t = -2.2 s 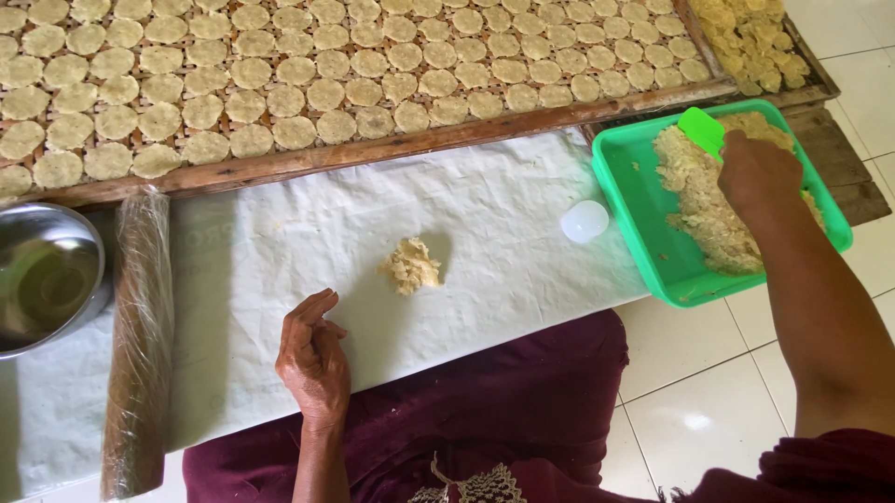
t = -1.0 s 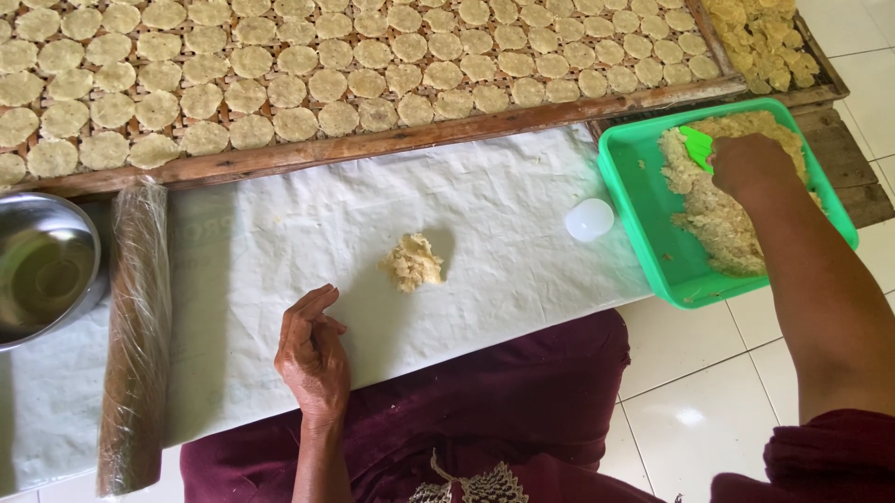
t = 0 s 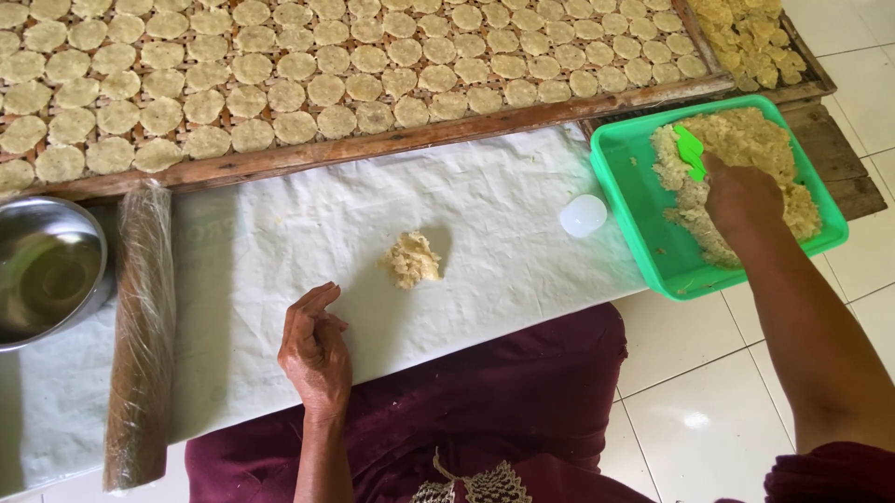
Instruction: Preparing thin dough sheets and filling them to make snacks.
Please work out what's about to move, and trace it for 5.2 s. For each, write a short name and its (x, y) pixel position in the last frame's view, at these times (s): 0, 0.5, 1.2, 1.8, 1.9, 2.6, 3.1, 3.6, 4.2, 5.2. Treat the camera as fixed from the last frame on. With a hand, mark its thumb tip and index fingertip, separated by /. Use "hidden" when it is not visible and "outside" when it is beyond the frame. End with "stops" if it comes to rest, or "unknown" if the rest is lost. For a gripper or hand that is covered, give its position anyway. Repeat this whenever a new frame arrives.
green plastic spatula: (689, 148) (677, 160) (700, 181) (685, 187) (684, 188) (667, 157) (694, 183) (676, 182) (666, 164) (656, 164)
small scoop of pale dough: hidden hidden hidden hidden hidden hidden (656, 164) (649, 161) (639, 164) (653, 146)
right hand: (715, 184)/(706, 158) (697, 200)/(694, 184) (719, 213)/(721, 191) (694, 215)/(697, 197) (698, 216)/(699, 196) (688, 186)/(682, 165) (713, 213)/(710, 190) (690, 207)/(689, 190) (683, 196)/(680, 174) (668, 179)/(662, 173)

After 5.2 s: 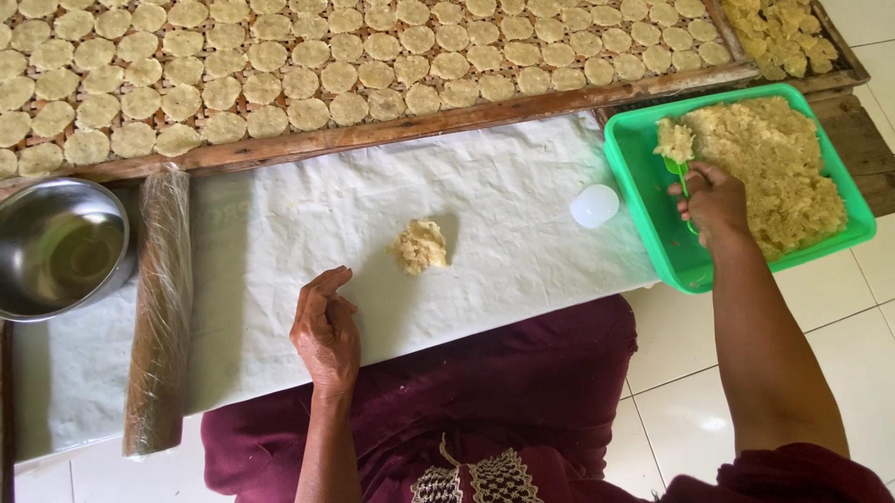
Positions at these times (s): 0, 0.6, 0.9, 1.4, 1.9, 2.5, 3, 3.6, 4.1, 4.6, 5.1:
green plastic spatula: (677, 159) (621, 161) (497, 202) (579, 167) (701, 204) (688, 212) (698, 212) stops
plastic-wrapped wooden rolling pin: (159, 310) (159, 310) (159, 310) (159, 310) (162, 330) (192, 329) (416, 290) (435, 241) (427, 244) (437, 273) (429, 226)
piece of pale yellow dough: (420, 246) (420, 246) (420, 246) (420, 246) (420, 246) (420, 246) (420, 246) (435, 262) (432, 259) (430, 246) (436, 263)
small scoop of pale dough: (674, 140) (614, 135) (461, 208) hidden hidden hidden hidden hidden hidden hidden hidden
left hand: (331, 304)/(347, 276) (331, 305)/(344, 276) (332, 308)/(345, 280) (331, 309)/(339, 284) (219, 374)/(173, 340) (204, 394)/(149, 348) (372, 333)/(387, 271) (388, 209)/(364, 172) (375, 218)/(353, 168) (392, 273)/(372, 230) (362, 176)/(343, 123)
right hand: (688, 174)/(682, 168) (645, 192)/(637, 173) (515, 254)/(505, 222) (597, 234)/(605, 207) (728, 250)/(732, 245) (694, 245)/(687, 232) (497, 289)/(467, 226) (459, 200)/(450, 160) (456, 188)/(451, 154) (474, 238)/(473, 202) (448, 156)/(450, 123)

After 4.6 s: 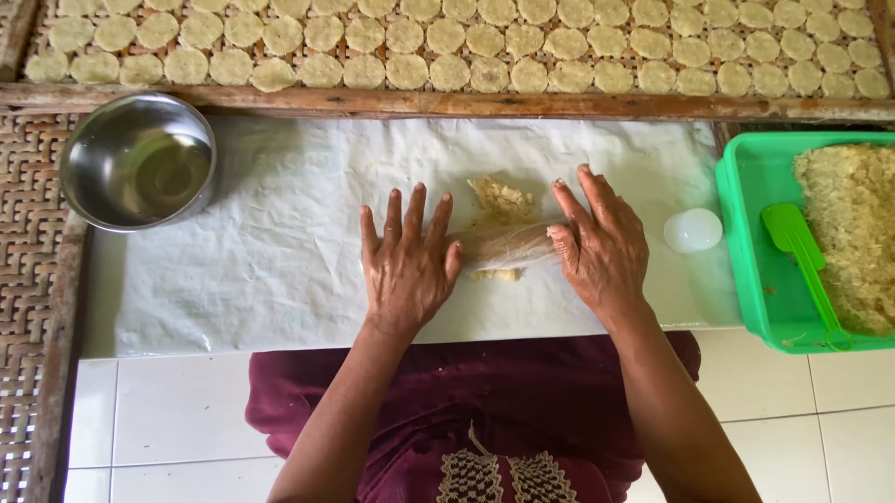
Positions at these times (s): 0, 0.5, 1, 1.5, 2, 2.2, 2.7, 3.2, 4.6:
plastic-wrapped wooden rolling pin: (501, 247) (498, 195) (490, 206) (490, 229) (486, 273) (486, 264) (486, 216) (483, 272) (483, 241)
piece of pale yellow dough: (502, 218) (501, 236) (497, 229) (501, 220) (486, 213) stops
left hand: (456, 238)/(444, 189) (444, 128)/(438, 65) (450, 175)/(440, 114) (466, 248)/(450, 185) (461, 309)/(453, 242) (473, 274)/(452, 217) (452, 172)/(438, 115) (461, 295)/(438, 241) (465, 249)/(439, 192)
right hand: (550, 219)/(557, 180) (541, 124)/(549, 86) (539, 155)/(546, 112) (543, 230)/(553, 174) (542, 299)/(547, 245) (537, 256)/(539, 213) (538, 166)/(538, 127) (544, 276)/(568, 219) (536, 229)/(555, 173)

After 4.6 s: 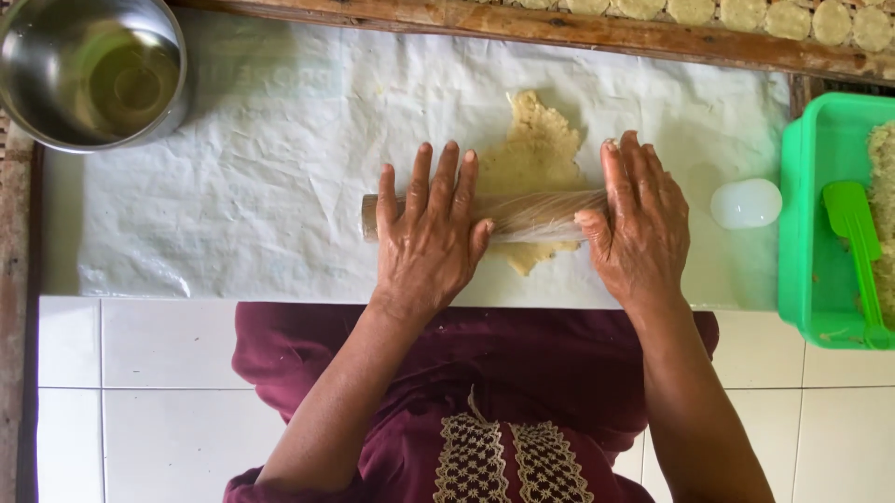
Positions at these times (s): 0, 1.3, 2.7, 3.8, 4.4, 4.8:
plastic-wrapped wooden rolling pin: (512, 217) (519, 200) (523, 170) (518, 214) (516, 264) (487, 289)
left hand: (488, 222)/(467, 152) (495, 146)/(494, 65) (495, 98)/(486, 11) (490, 210)/(467, 139) (455, 265)/(477, 208) (422, 291)/(439, 234)
right hand: (576, 210)/(606, 145) (589, 148)/(598, 96) (600, 107)/(622, 46) (574, 208)/(611, 142) (573, 127)/(576, 80) (550, 126)/(556, 80)

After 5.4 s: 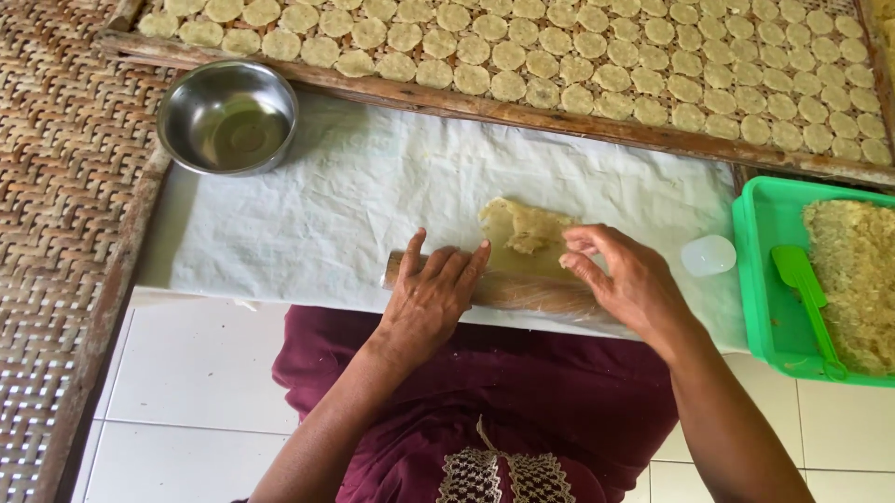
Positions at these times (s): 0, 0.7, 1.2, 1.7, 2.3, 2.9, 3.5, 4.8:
plastic-wrapped wooden rolling pin: (509, 286) (509, 216) (507, 242) (505, 211) (506, 227) (512, 243) (508, 225) (510, 204)
piece of pale yellow dough: (530, 240) (522, 220) stops
left hand: (466, 295)/(483, 241) (489, 174)/(467, 121) (486, 250)/(465, 197) (481, 172)/(477, 115) (487, 229)/(469, 180) (488, 248)/(475, 196) (496, 221)/(475, 176) (463, 136)/(491, 85)
right hand: (564, 267)/(565, 240) (548, 172)/(559, 132) (544, 244)/(559, 202) (545, 164)/(554, 126) (544, 217)/(562, 179) (561, 227)/(575, 193) (551, 207)/(562, 169) (550, 161)/(557, 123)

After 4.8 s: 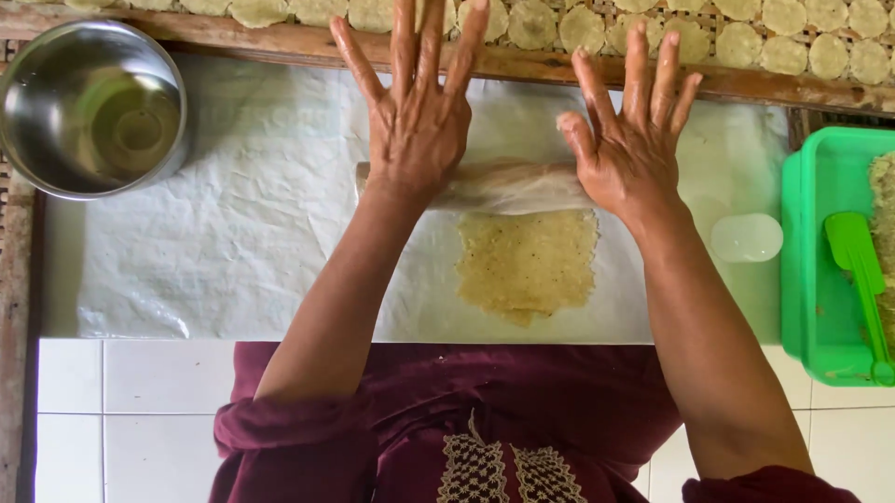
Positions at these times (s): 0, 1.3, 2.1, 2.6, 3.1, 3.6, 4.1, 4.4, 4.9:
plastic-wrapped wooden rolling pin: (509, 186) (404, 185) (414, 198) (417, 202) (438, 228) (520, 229) (513, 249) (514, 244) (512, 221)
piece of pale yellow dough: (527, 246) (529, 242) (528, 237) (530, 230) (528, 205) stops
left hand: (439, 89)/(475, 8) (359, 251)/(319, 172) (369, 255)/(340, 171) (373, 258)/(346, 175) (393, 272)/(381, 190) (500, 222)/(491, 147) (476, 241)/(459, 178) (479, 240)/(464, 174) (474, 170)/(477, 92)
right hand: (566, 121)/(578, 58) (534, 300)/(523, 277) (584, 233)/(555, 203) (583, 274)/(590, 264) (671, 234)/(647, 216) (588, 190)/(582, 141) (568, 236)/(575, 182) (574, 233)/(580, 178) (568, 161)/(567, 114)

